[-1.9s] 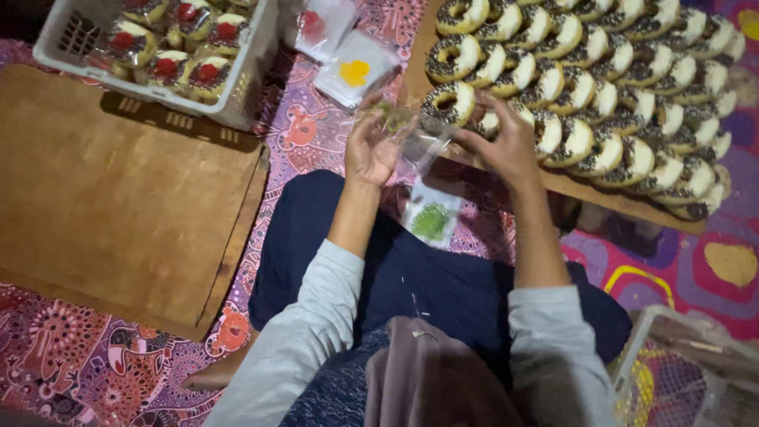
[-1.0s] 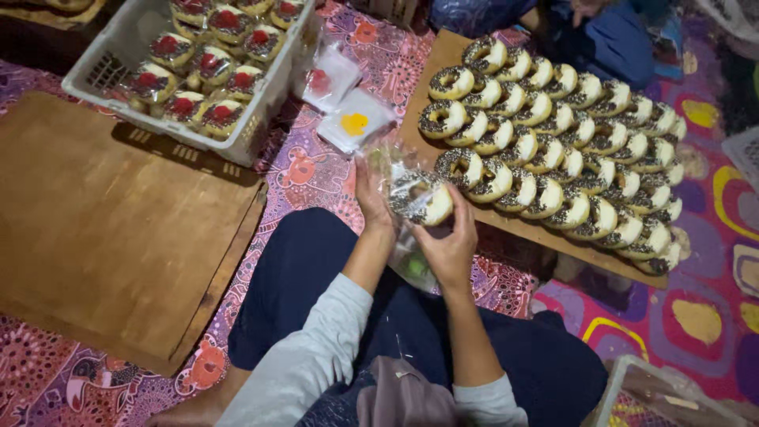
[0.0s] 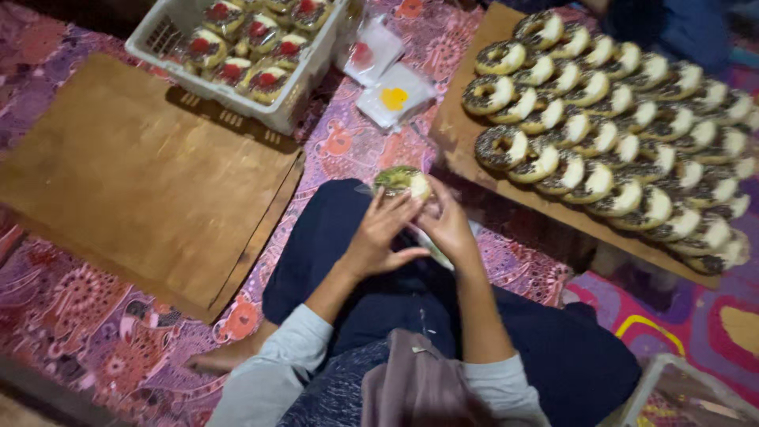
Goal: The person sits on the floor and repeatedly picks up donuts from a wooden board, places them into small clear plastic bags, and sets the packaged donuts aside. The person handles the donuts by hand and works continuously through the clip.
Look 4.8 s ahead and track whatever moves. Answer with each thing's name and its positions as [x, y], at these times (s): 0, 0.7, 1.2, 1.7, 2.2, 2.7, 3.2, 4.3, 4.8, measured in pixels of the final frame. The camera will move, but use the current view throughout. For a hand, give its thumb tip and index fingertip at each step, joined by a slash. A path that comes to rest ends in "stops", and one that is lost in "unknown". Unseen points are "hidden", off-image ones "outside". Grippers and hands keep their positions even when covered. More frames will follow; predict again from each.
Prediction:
donut with white icing and chocolate sprinkles: [402, 187] [348, 252] [362, 240] [360, 214] [468, 232] [517, 258] stops
donut with white icing and chocolate sprinkles: [502, 147] [502, 147] [502, 147] [502, 147] [502, 147] [502, 147] [502, 147] [501, 129] [490, 145]
clear plastic bag with green logo: [400, 186] [348, 249] [362, 238] [360, 214] [468, 232] [517, 258] stops
clear plastic bag with green logo: [449, 222] [449, 222] [449, 222] [449, 222] [449, 222] [456, 232] [464, 217] [453, 109] [471, 118]
left hand: [420, 248]/[416, 206] [342, 221]/[347, 215] [333, 225]/[310, 203] [326, 229]/[328, 237] [449, 222]/[445, 211] [451, 218]/[454, 208] [459, 210]/[456, 210] [426, 85]/[452, 82] [445, 116]/[489, 105]
right hand: [414, 207]/[421, 174] [342, 222]/[332, 195] [375, 247]/[370, 224] [396, 216]/[393, 225] [466, 223]/[470, 228] [496, 216]/[515, 211] [473, 209]/[472, 204] [495, 154]/[524, 123] [477, 176]/[524, 134]

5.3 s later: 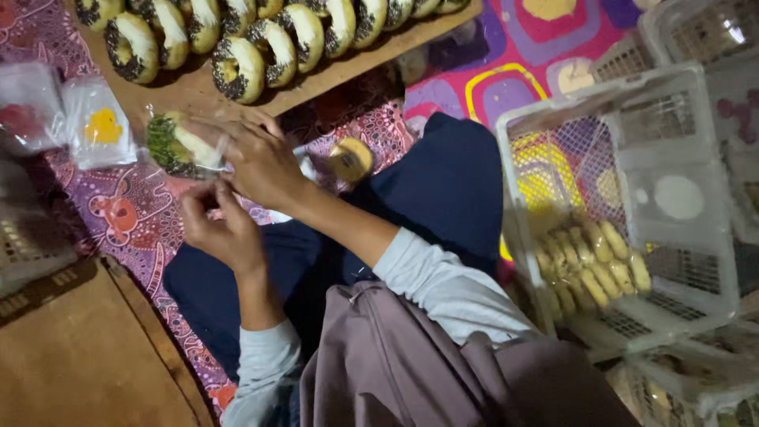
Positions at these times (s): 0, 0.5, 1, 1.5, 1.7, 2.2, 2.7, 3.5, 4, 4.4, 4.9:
donut with white icing and chocolate sprinkles: [186, 144] [228, 305] [241, 298] [229, 293] [210, 289] [251, 302] [239, 257] [336, 164] stops
donut with white icing and chocolate sprinkles: [238, 70] [238, 70] [238, 70] [238, 70] [238, 70] [238, 70] [238, 70] [238, 70] [238, 70] [228, 73] [223, 151]
clear plastic bag with green logo: [178, 144] [212, 306] [225, 303] [215, 297] [195, 290] [241, 301] [237, 258] [336, 164] stops
clear plastic bag with green logo: [249, 206] [249, 206] [249, 206] [249, 206] [249, 206] [249, 206] [249, 206] [255, 229] [178, 207] [164, 140] [122, 169]
left hand: [232, 185]/[211, 183] [184, 280]/[190, 269] [212, 289]/[219, 280] [204, 290]/[209, 279] [180, 294]/[179, 279] [206, 294]/[226, 290] [237, 278]/[240, 280] [264, 195]/[239, 184] [263, 191]/[252, 185] [162, 140]/[161, 128] [114, 170]/[123, 136]
right hand: [220, 172]/[195, 129] [215, 284]/[214, 278] [213, 246]/[188, 239] [219, 247]/[205, 235] [270, 276]/[243, 248] [235, 252]/[244, 266] [278, 222]/[278, 208] [271, 181]/[272, 168] [243, 174]/[226, 159] [237, 99]/[240, 46] [213, 186]/[209, 129]

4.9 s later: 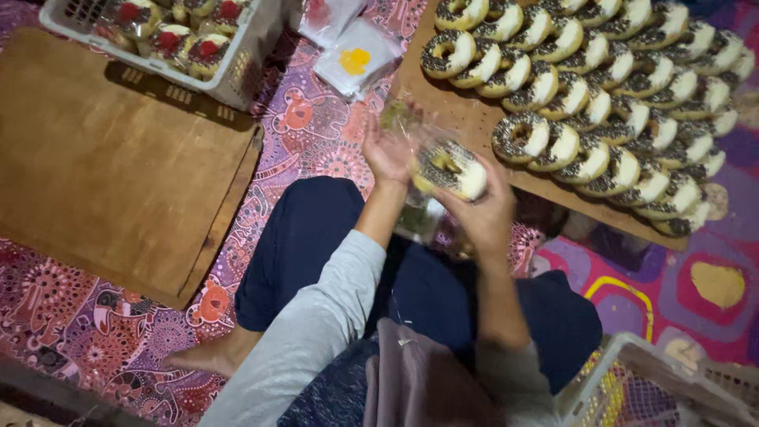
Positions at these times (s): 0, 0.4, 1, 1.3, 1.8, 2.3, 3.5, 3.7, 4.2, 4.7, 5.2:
donut with white icing and chocolate sprinkles: hidden hidden hidden hidden hidden hidden hidden hidden [512, 242] [523, 261] [534, 281]
donut with white icing and chocolate sprinkles: [484, 244] [484, 244] [484, 244] [484, 244] [484, 244] [484, 244] hidden hidden [487, 236] [495, 251] [504, 267]
donut with white icing and chocolate sprinkles: [451, 172] [426, 164] [321, 265] [302, 286] [291, 307] [324, 274] [507, 241] [501, 242] [520, 247] [561, 292] [564, 298]
clear plastic bag with green logo: hidden hidden hidden hidden hidden hidden hidden hidden [512, 245] [522, 263] [534, 283]
clear plastic bag with green logo: [484, 244] [484, 244] [484, 244] [484, 244] [484, 244] [484, 244] hidden hidden [488, 238] [497, 253] [505, 269]
clear plastic bag with green logo: [410, 133] [419, 158] [319, 264] [302, 282] [289, 306] [323, 270] [508, 241] [502, 242] [526, 249] [565, 294] [571, 302]
left hand: [369, 110]/[398, 98] [438, 183]/[413, 152] [333, 235]/[336, 223] [329, 250]/[329, 238] [326, 239]/[331, 234] [329, 247]/[321, 231] [485, 222]/[465, 217] [487, 233]/[458, 228] [466, 219]/[480, 218] [492, 254]/[491, 238] [481, 253]/[496, 248]
right hand: [433, 191]/[468, 155] [422, 172]/[461, 138] [358, 237]/[364, 230] [344, 237]/[347, 239] [327, 247]/[318, 235] [367, 263]/[364, 238] [501, 228]/[515, 219] [507, 227]/[505, 222] [516, 273]/[522, 257] [569, 267]/[584, 255] [554, 316]/[555, 309]

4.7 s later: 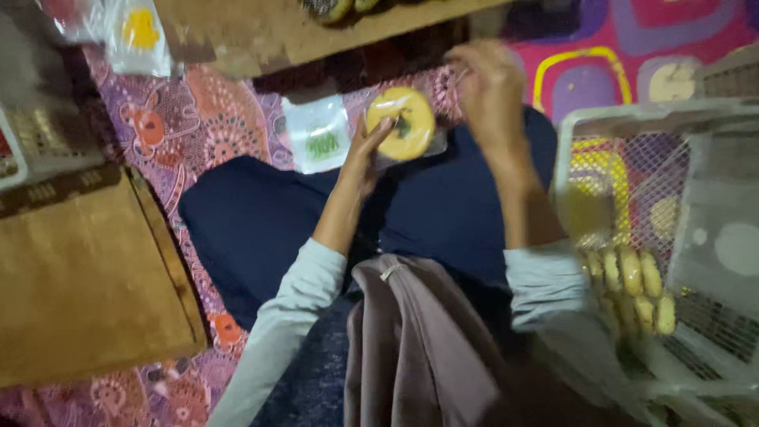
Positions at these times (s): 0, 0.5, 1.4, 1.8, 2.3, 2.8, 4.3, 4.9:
donut with white icing and chocolate sprinkles: [416, 105] [434, 115] hidden hidden hidden hidden hidden hidden
donut with white icing and chocolate sprinkles: [398, 111] [422, 121] hidden hidden hidden hidden hidden hidden
donut with white icing and chocolate sprinkles: [400, 123] [391, 127] [683, 227] hidden hidden hidden hidden hidden
donut with white icing and chocolate sprinkles: [327, 7] [327, 7] [327, 7] [327, 7] [327, 7] [327, 7] [327, 7] outside
clear plastic bag with green logo: [418, 107] [435, 118] hidden hidden hidden hidden hidden hidden
clear plastic bag with green logo: [400, 112] [425, 123] hidden hidden hidden hidden hidden hidden
clear plastic bag with green logo: [400, 123] [395, 127] [683, 227] hidden hidden hidden hidden hidden
clear plastic bag with green logo: [319, 136] [319, 136] [319, 136] [319, 136] [326, 116] [298, 112] [266, 76] [221, 53]
left hand: [387, 120]/[387, 103] [377, 128]/[394, 109] [420, 132]/[402, 118] [330, 112]/[316, 95] [322, 103]/[319, 90] [313, 103]/[279, 86] [302, 94]/[239, 64] [207, 47]/[211, 26]
right hand: [445, 79]/[447, 55] [457, 139]/[455, 131] [627, 205]/[663, 186] [614, 175]/[615, 171] [336, 87]/[352, 61] [319, 90]/[316, 83] [313, 89]/[283, 46] [331, 18]/outside

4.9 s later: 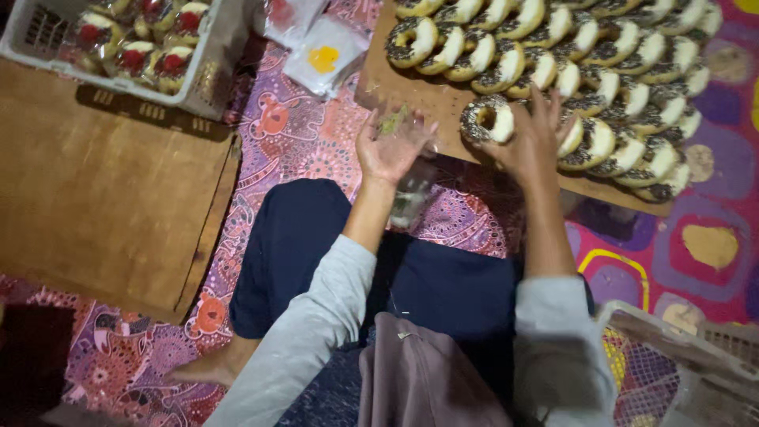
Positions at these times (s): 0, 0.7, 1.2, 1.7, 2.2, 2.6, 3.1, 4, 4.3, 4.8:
donut with white icing and chocolate sprinkles: [487, 122] [418, 131] [379, 169] [317, 264] [341, 241] [328, 264] [329, 234] [451, 235] stops
clear plastic bag with green logo: [398, 133] [403, 126] [371, 175] [306, 265] [333, 240] [324, 262] [327, 234] [451, 235] stops
left hand: [373, 112]/[388, 102] [440, 163]/[441, 138] [392, 241]/[387, 203] [303, 232]/[305, 225] [320, 234]/[319, 222] [304, 238]/[314, 238] [306, 241]/[306, 247] [393, 188]/[394, 186] [394, 185]/[376, 170] [401, 194]/[395, 180]
right hand: [473, 151]/[511, 105] [412, 167]/[447, 123] [387, 199]/[389, 161] [308, 245]/[301, 230] [355, 267]/[350, 226] [341, 226]/[332, 232] [382, 220]/[379, 219] [433, 189]/[441, 184] [415, 191]/[414, 187] [415, 197]/[412, 189]

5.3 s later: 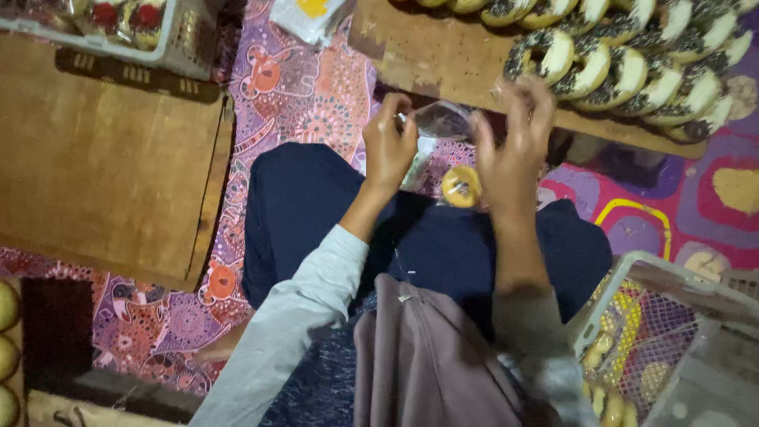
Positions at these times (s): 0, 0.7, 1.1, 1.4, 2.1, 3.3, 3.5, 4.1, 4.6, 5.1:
donut with white icing and chocolate sprinkles: [540, 59] [533, 59] [470, 114] [443, 81] [324, 176] [321, 232] [309, 223] [441, 179] [474, 191] hidden
clear plastic bag with green logo: [436, 126] [430, 76] [411, 69] [431, 65] [320, 178] [316, 226] [306, 218] [441, 179] [474, 191] hidden
clear plastic bag with green logo: [414, 167] [414, 167] [414, 167] [414, 167] [414, 167] [414, 167] [414, 167] [414, 167] [405, 155] [402, 120]
left hand: [415, 115]/[413, 102] [399, 42]/[417, 26] [369, 56]/[403, 33] [427, 92]/[447, 73] [311, 182]/[314, 176] [265, 209]/[294, 204] [271, 212]/[283, 219] [406, 160]/[398, 144] [405, 148]/[406, 146] [394, 143]/[393, 138]
right hand: [479, 127]/[486, 112] [517, 102]/[566, 21] [453, 143]/[492, 92] [438, 118]/[473, 68] [340, 181]/[341, 161] [334, 199]/[321, 198] [322, 191]/[323, 197] [454, 168]/[457, 160] [428, 142]/[440, 130] [412, 143]/[412, 136]

